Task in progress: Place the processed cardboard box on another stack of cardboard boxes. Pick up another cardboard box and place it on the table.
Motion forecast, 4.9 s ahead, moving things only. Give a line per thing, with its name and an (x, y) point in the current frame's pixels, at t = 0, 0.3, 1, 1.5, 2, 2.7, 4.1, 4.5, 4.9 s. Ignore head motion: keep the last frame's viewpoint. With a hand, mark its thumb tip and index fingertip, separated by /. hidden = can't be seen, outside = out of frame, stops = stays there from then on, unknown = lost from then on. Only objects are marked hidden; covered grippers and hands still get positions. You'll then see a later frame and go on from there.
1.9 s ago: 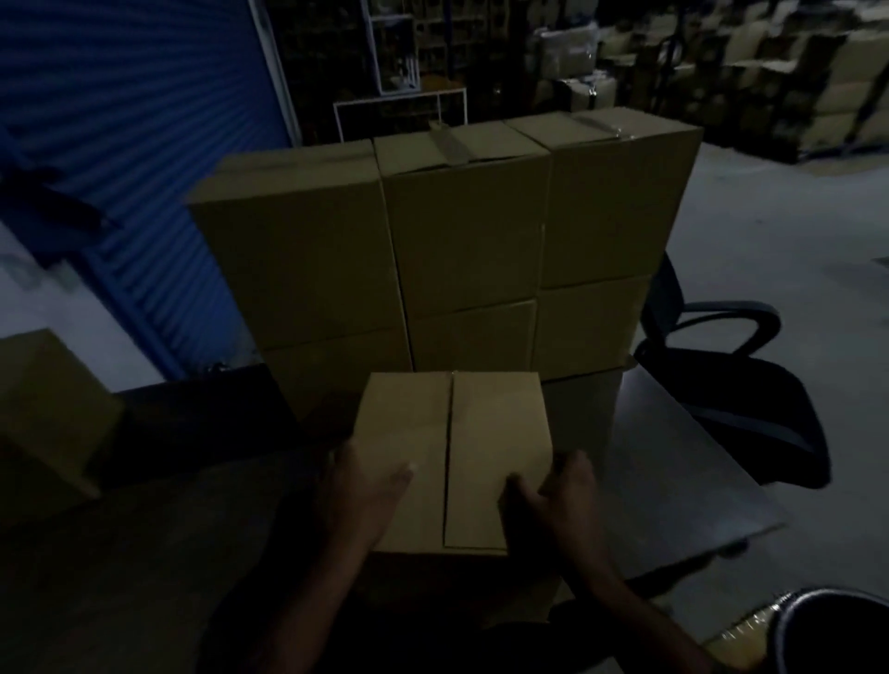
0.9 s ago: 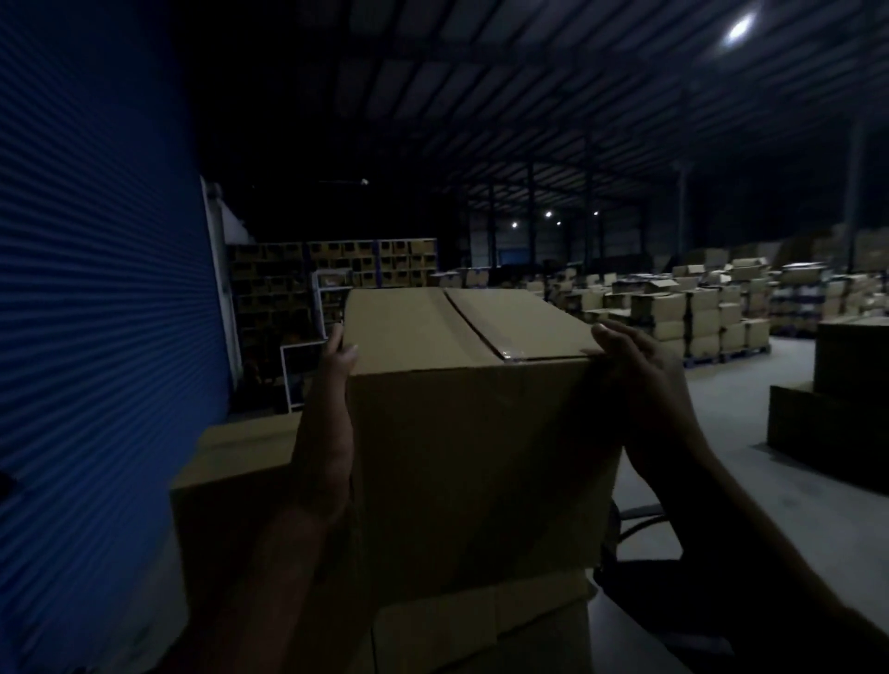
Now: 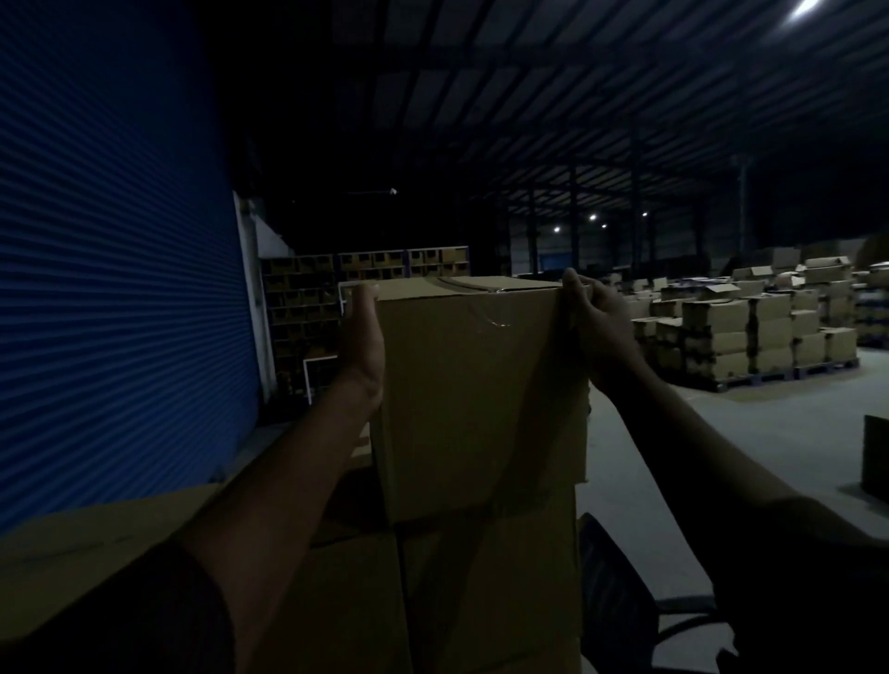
plain cardboard box: (479, 396) (482, 397) (481, 400) (423, 475) stops
left hand: (369, 275)/(383, 281) (381, 295)/(392, 311) (393, 289)/(383, 284) (372, 354)/(351, 323) outside outside outside outside outside
right hand: (567, 272)/(558, 291) (553, 278)/(546, 280) (527, 304)/(542, 280) (404, 349)/(407, 326) outside outside outside outside outside

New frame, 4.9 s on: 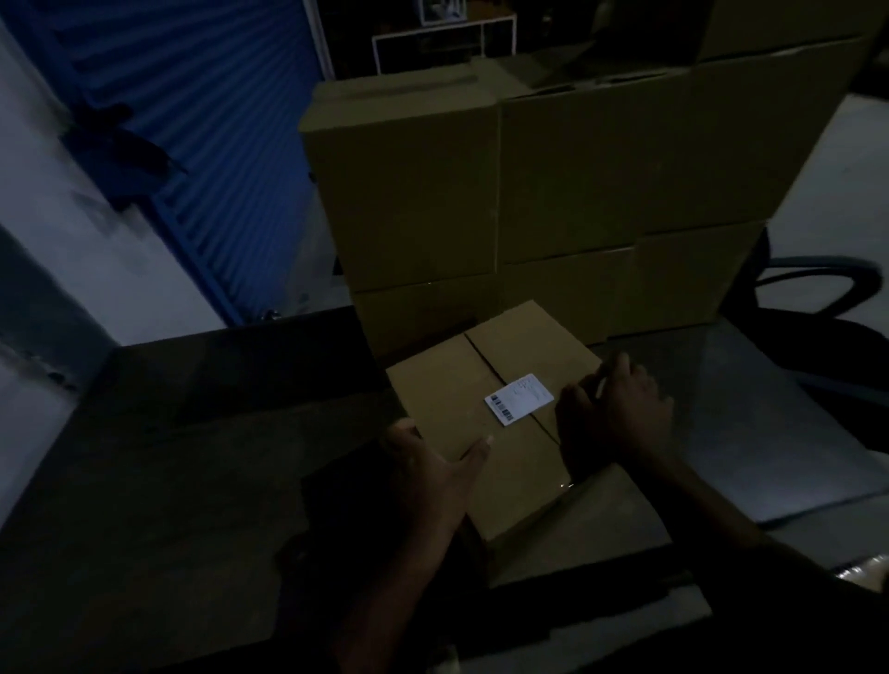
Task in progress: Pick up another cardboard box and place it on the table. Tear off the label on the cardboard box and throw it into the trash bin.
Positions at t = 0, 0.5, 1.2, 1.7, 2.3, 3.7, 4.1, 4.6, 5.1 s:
taped cardboard box: (507, 434) (522, 435) (522, 441) (521, 437) (514, 436) (520, 444) stops
left hand: (492, 438)/(420, 415) (511, 362)/(485, 339) (516, 372)/(502, 359) (506, 364)/(495, 361) (485, 368)/(443, 337) (515, 382)/(505, 371) (516, 378)/(505, 369) (517, 378)/(505, 368) (498, 369)/(461, 341)
right hand: (568, 381)/(598, 375) (530, 391)/(542, 388) (531, 399)/(546, 383) (535, 393)/(544, 387) (561, 391)/(560, 377) (539, 395)/(555, 389) (537, 396)/(554, 389) (524, 406)/(542, 390) (581, 420)/(588, 400)

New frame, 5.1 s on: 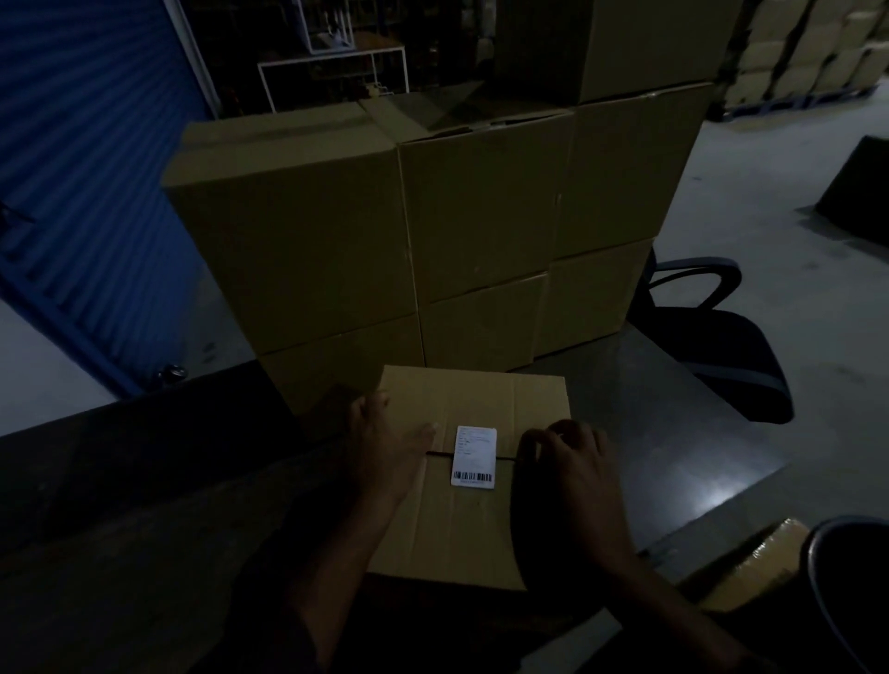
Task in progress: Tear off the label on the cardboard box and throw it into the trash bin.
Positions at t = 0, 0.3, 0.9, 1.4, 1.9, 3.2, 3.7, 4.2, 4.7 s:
taped cardboard box: (469, 486) (489, 482) (487, 492) (487, 492) (487, 491) stops
white barcode label: (475, 457) (487, 443) (479, 438) (479, 442) (493, 452) (470, 454) stops
left hand: (432, 418)/(389, 392) (442, 467)/(380, 438) (480, 430)/(461, 414) (472, 436)/(457, 427) (449, 424)/(416, 395) (478, 445)/(455, 418) (475, 443)/(453, 423) (474, 442)/(454, 424) (429, 426)/(416, 410)
right hand: (524, 462)/(527, 439) (503, 424)/(497, 397) (485, 457)/(497, 425) (487, 452)/(501, 436) (529, 480)/(537, 465) (486, 468)/(496, 442) (487, 467)/(501, 444) (488, 466)/(504, 449) (509, 503)/(517, 457)

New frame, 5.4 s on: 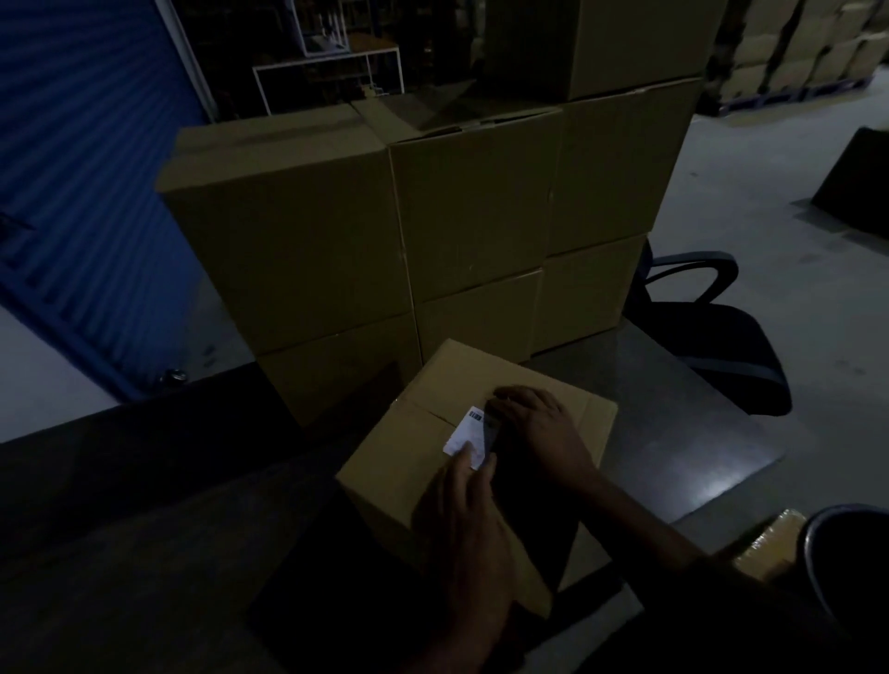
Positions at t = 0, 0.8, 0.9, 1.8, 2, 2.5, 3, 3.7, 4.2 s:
taped cardboard box: (476, 470) (477, 475) (478, 475) (483, 478) (481, 472) (504, 484) stops
white barcode label: (471, 436) (468, 439) (470, 439) (474, 441) (471, 440) (486, 456) stops
left hand: (504, 503)/(493, 455) (474, 437)/(448, 425) (474, 437)/(448, 426) (440, 420)/(404, 385) (439, 425)/(401, 397) (464, 455)/(420, 425) (463, 429)/(450, 421) (452, 428)/(449, 419) (451, 427)/(451, 417)
right hand: (492, 435)/(491, 402) (488, 439)/(503, 423) (486, 440)/(501, 425) (531, 453)/(543, 430) (520, 440)/(527, 419) (504, 428)/(498, 411) (501, 436)/(513, 442) (488, 440)/(506, 440) (477, 436)/(495, 439)

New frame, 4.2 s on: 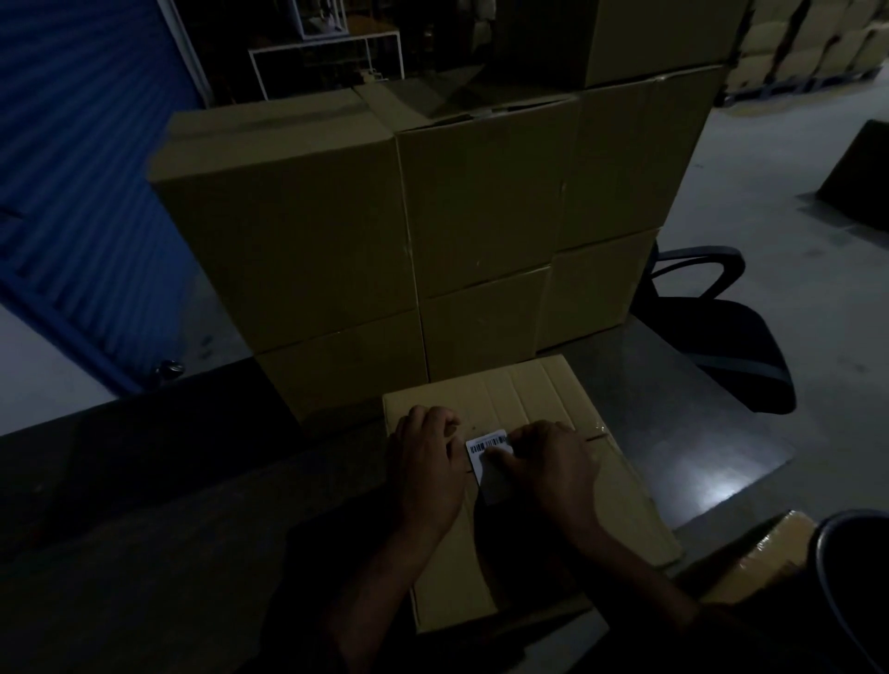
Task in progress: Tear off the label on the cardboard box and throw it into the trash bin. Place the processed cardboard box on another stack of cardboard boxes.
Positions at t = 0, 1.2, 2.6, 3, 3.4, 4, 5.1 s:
taped cardboard box: (517, 497) (497, 503) (664, 474) (664, 474) (664, 474) (664, 474) (437, 568)
white barcode label: (492, 460) (550, 430) outside hidden hidden hidden hidden
left hand: (457, 430)/(458, 420) (477, 444)/(473, 432) outside/(888, 577) (872, 573)/(861, 556) (855, 522)/(853, 515) (584, 451)/(567, 448) (408, 536)/(399, 463)
right hand: (485, 440)/(503, 444) (573, 420)/(558, 411) outside (864, 581)/(863, 571) (854, 529)/(851, 517) (599, 466)/(589, 452) (443, 528)/(425, 475)

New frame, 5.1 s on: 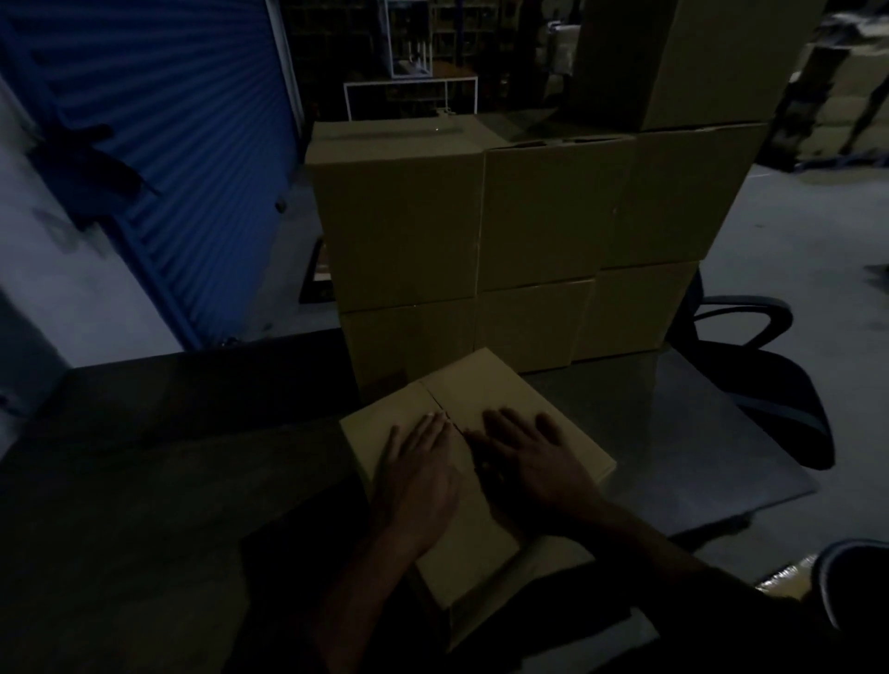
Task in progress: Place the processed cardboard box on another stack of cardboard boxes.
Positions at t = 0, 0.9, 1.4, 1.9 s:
taped cardboard box: (472, 486) (567, 353) (735, 46) outside
left hand: (455, 452)/(449, 408) (417, 334)/(368, 291) outside outside
right hand: (481, 457)/(471, 418) (667, 343)/(681, 289) outside outside

